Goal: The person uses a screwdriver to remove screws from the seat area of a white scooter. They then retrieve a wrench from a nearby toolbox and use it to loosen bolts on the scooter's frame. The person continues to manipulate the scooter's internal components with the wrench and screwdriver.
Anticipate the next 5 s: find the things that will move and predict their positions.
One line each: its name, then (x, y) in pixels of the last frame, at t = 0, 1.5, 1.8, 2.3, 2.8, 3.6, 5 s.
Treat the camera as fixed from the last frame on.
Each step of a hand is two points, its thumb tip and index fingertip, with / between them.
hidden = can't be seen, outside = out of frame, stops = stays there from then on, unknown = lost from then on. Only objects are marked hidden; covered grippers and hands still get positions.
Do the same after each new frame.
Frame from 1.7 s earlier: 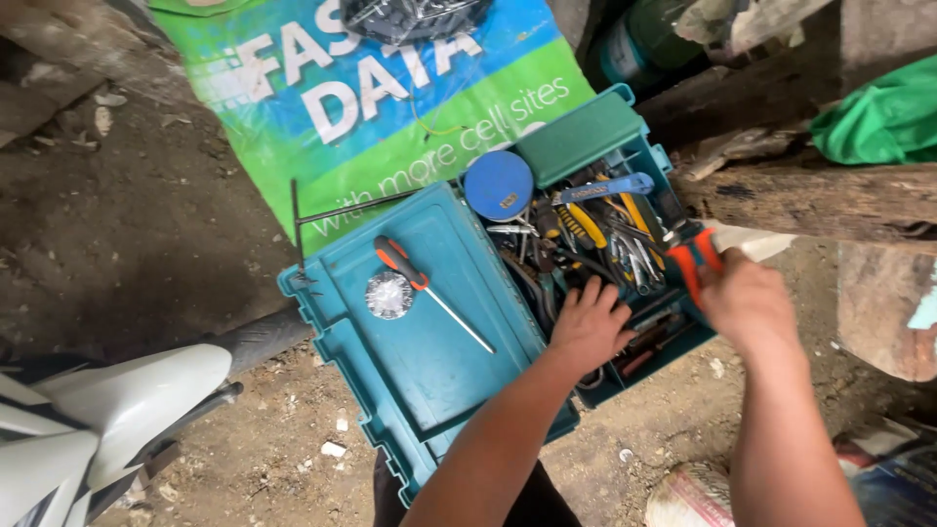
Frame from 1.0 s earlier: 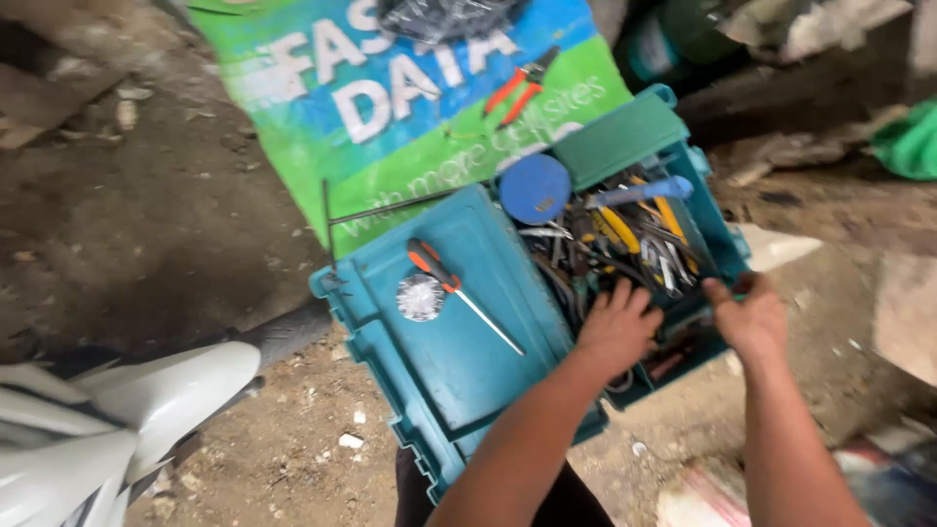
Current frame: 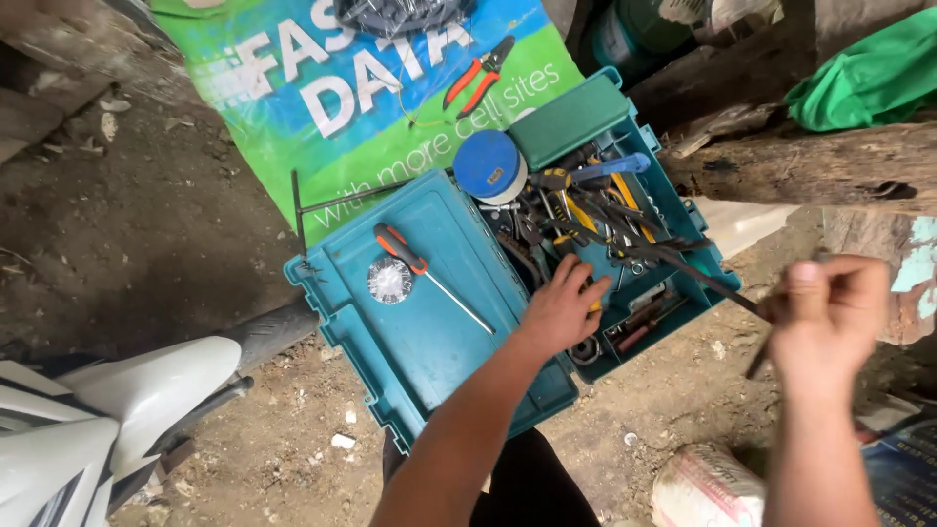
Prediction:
dark metal T-handle socket wrench: (725, 291) outside outside outside outside outside outside
left hand: (601, 317)/(606, 282) outside outside outside outside outside outside
right hand: (789, 266)/(804, 279) outside outside outside outside outside outside

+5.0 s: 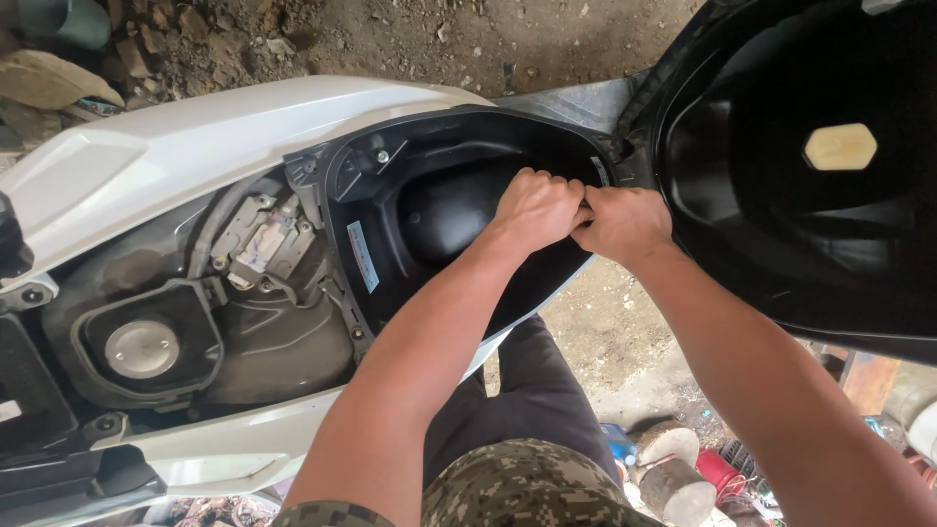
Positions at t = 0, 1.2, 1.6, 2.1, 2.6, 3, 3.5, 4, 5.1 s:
dark metal T-handle socket wrench: (583, 209) (557, 207) (602, 194) (583, 196) (593, 203) (595, 194) (591, 192) (598, 193) (604, 193)
left hand: (583, 214)/(564, 201) (553, 214)/(543, 223) (623, 253)/(606, 214) (535, 215)/(543, 193) (600, 206)/(589, 197) (587, 194)/(580, 190) (590, 201)/(580, 188) (594, 203)/(593, 194) (604, 202)/(601, 192)
right hand: (587, 217)/(597, 215) (558, 203)/(561, 194) (595, 211)/(607, 177) (597, 205)/(578, 191) (610, 204)/(664, 164) (615, 214)/(648, 171) (659, 239)/(694, 202) (645, 251)/(684, 214) (612, 206)/(608, 193)

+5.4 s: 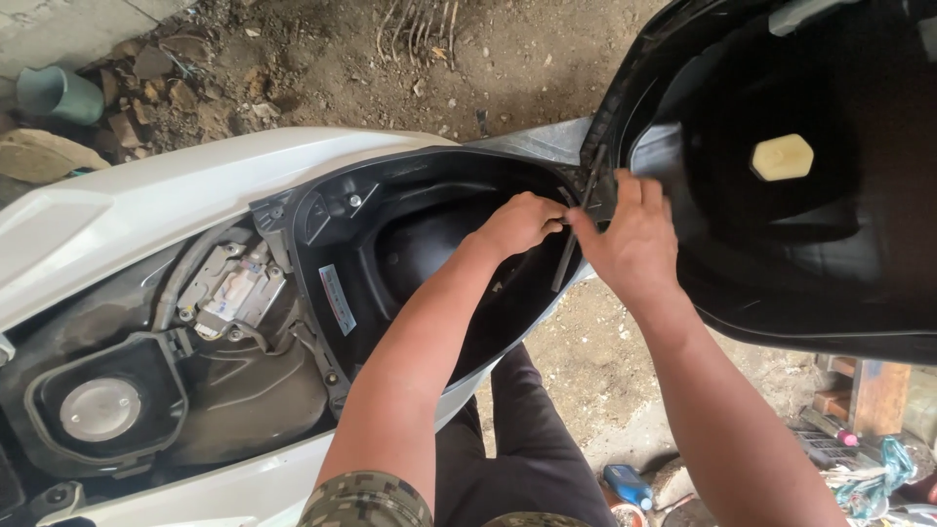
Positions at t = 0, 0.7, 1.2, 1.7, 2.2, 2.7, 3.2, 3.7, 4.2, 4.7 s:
dark metal T-handle socket wrench: (572, 220) (561, 217) (556, 221) (558, 215) (552, 210) (555, 209) (553, 201) (548, 200) (663, 232) (598, 298)
left hand: (566, 228)/(570, 225) (565, 224)/(569, 213) (568, 218)/(570, 210) (567, 230)/(573, 217) (566, 224)/(560, 222) (559, 224)/(554, 214) (552, 224)/(555, 215) (559, 217)/(557, 213) (622, 238)/(630, 213) (469, 253)/(491, 267)
right hand: (575, 217)/(613, 184) (573, 223)/(562, 206) (554, 219)/(569, 216) (582, 208)/(566, 207) (562, 223)/(597, 176) (602, 215)/(628, 181) (617, 258)/(639, 227) (602, 298)/(615, 270) (582, 256)/(582, 250) (517, 290)/(501, 289)

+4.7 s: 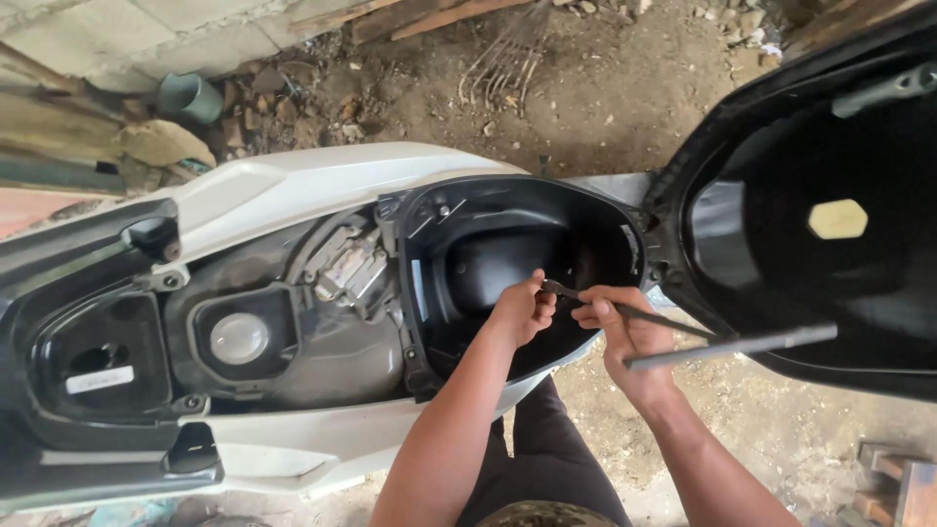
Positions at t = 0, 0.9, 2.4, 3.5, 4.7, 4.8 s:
dark metal T-handle socket wrench: (659, 321) (548, 210) (449, 178) (465, 157) (477, 153) (454, 177)
left hand: (536, 271)/(554, 286) (487, 284)/(484, 262) (451, 184)/(447, 200) (459, 170)/(461, 191) (485, 158)/(473, 192) (457, 189)/(456, 190)
right hand: (595, 296)/(581, 294) (481, 203)/(469, 204) (436, 172)/(452, 176) (464, 161)/(475, 151) (464, 152)/(501, 138) (426, 172)/(466, 146)

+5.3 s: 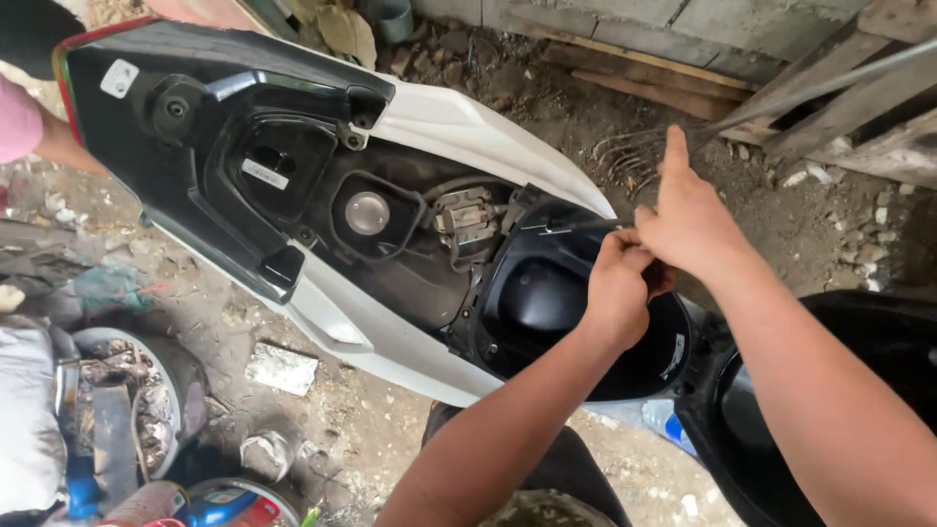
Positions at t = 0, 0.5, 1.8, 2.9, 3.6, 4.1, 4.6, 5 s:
dark metal T-handle socket wrench: (615, 227) (602, 185) (616, 209) (617, 208) (608, 197) (603, 196) (592, 193) (604, 217)
left hand: (649, 241)/(647, 232) (607, 206)/(618, 196) (590, 220)/(603, 214) (592, 223)/(601, 213) (604, 225)/(595, 203) (601, 213)/(587, 206) (595, 216)/(594, 200) (586, 224)/(587, 232)
right hand: (634, 209)/(678, 125) (614, 193)/(601, 110) (636, 179)/(687, 179) (617, 205)/(662, 203) (611, 195)/(653, 186) (629, 163)/(727, 144) (633, 191)/(593, 145) (713, 315)/(708, 304)

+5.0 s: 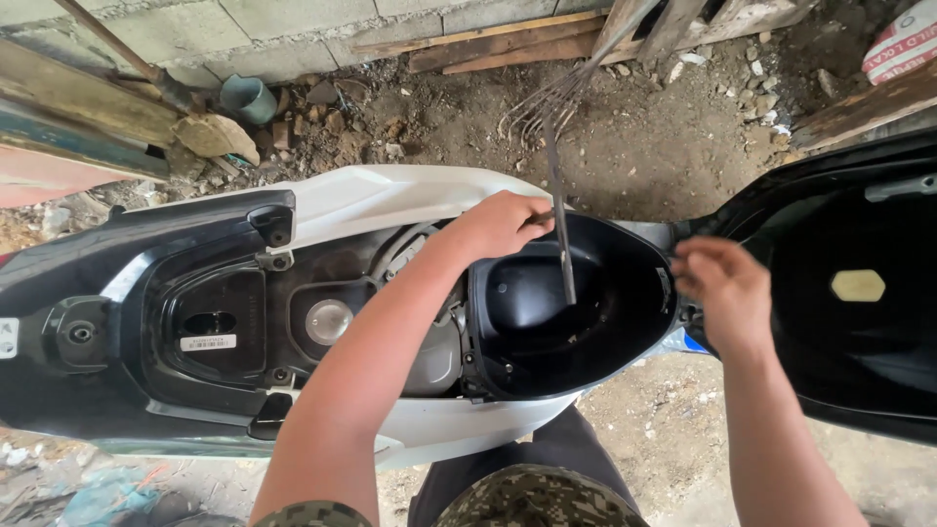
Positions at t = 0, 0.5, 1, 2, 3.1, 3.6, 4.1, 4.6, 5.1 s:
dark metal T-handle socket wrench: (553, 214) (543, 207) (562, 222) (575, 404) (562, 421) (570, 422) (565, 443) (538, 409) (566, 412)
left hand: (542, 227)/(545, 233) (553, 220)/(537, 221) (574, 242)/(560, 245) (568, 414)/(570, 426) (578, 444)/(572, 453) (583, 438)/(572, 452) (578, 477)/(564, 421) (515, 419)/(536, 384) (547, 404)/(541, 398)
right hand: (694, 257)/(684, 248) (669, 356)/(661, 346) (665, 387)/(658, 368) (611, 436)/(612, 416) (594, 458)/(616, 456) (613, 444)/(613, 438) (586, 385)/(566, 382) (598, 444)/(555, 445) (562, 484)/(601, 376)

